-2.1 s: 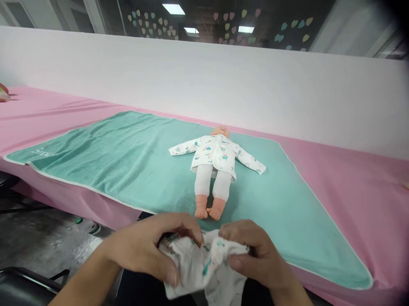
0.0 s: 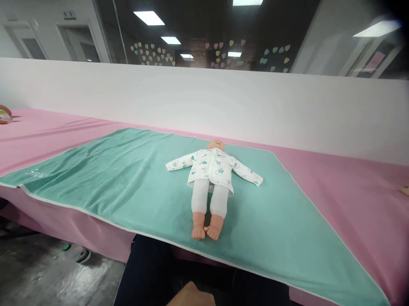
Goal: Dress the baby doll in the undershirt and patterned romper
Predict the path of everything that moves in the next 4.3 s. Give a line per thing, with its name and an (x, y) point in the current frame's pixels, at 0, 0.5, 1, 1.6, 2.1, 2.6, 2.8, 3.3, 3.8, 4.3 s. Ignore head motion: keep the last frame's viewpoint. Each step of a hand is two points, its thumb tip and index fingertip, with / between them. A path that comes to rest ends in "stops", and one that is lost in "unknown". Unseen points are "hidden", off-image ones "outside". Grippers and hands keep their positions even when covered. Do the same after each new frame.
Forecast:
white patterned baby pants: (193, 293) (186, 273) (207, 241) (208, 246) (207, 240) (209, 233) (206, 220) (207, 201) (201, 196) (202, 197)
baby doll: (212, 178) (212, 178) (212, 178) (212, 178) (212, 178) (214, 174) (214, 172) (212, 166) stops
left hand: outside (170, 278)/(175, 263) (209, 226)/(222, 205) (210, 232)/(225, 216) (209, 219)/(221, 208) (223, 204)/(221, 200) (217, 189)/(217, 185) (209, 167)/(213, 165) (206, 171)/(216, 162) (209, 168)/(213, 161)

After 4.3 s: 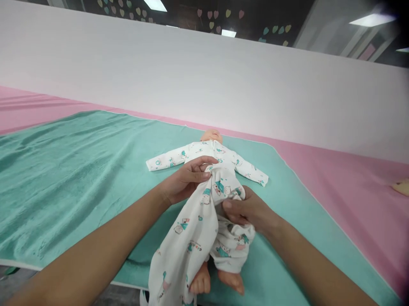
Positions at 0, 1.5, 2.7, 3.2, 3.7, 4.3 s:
white patterned baby pants: (201, 228) (218, 219) (222, 214) (230, 219) (220, 212) (235, 233)
left hand: (212, 177)/(217, 163) (224, 204)/(222, 207) (221, 193)/(213, 184) (223, 242)/(240, 203) (224, 194)/(210, 186) (235, 219)/(238, 177)
right hand: (228, 200)/(231, 210) (240, 228)/(210, 201) (238, 233)/(211, 216) unknown

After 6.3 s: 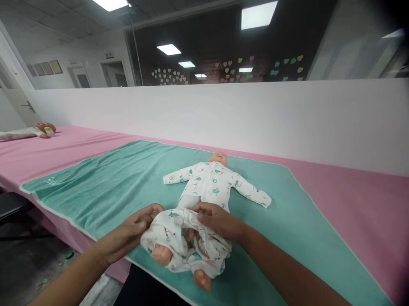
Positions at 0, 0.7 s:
white patterned baby pants: (185, 241) (188, 227)
left hand: (153, 220)/(164, 217) (198, 194)/(201, 181)
right hand: (195, 215)/(188, 221) (206, 194)/(208, 189)

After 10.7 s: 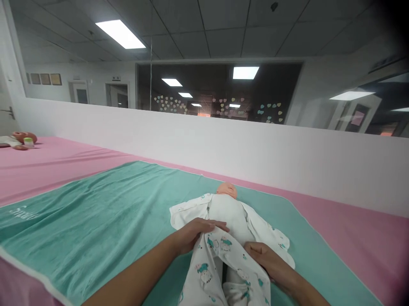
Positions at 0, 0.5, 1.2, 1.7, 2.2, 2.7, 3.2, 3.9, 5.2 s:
white patterned baby pants: (225, 270) (217, 278) (216, 286) (219, 274) (225, 253) (226, 256) (222, 255) (227, 265) (227, 260)
baby doll: (227, 219) (227, 219) (227, 219) (227, 219) (226, 205) (226, 211) (226, 211) (230, 215) (232, 215)
left hand: (215, 229)/(227, 231) (208, 229)/(226, 235) (226, 238)/(227, 245) (217, 234)/(211, 231) (222, 204)/(218, 203) (218, 201)/(216, 207) (219, 197)/(216, 199) (210, 238)/(220, 228) (208, 223)/(214, 223)
right hand: (243, 244)/(253, 260) (240, 252)/(251, 264) (233, 229)/(232, 231) (233, 230)/(237, 214) unknown

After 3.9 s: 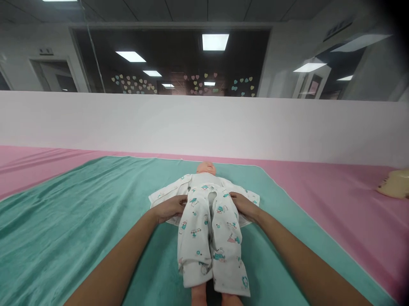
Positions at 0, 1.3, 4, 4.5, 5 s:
white patterned baby pants: (211, 234) (210, 230) (210, 224) stops
left hand: (190, 216)/(199, 205) (186, 204)/(193, 202) unknown
right hand: (228, 200)/(228, 203) (227, 201)/(226, 200) (222, 209)/(216, 199) (222, 198)/(226, 186) (220, 199)/(220, 184)

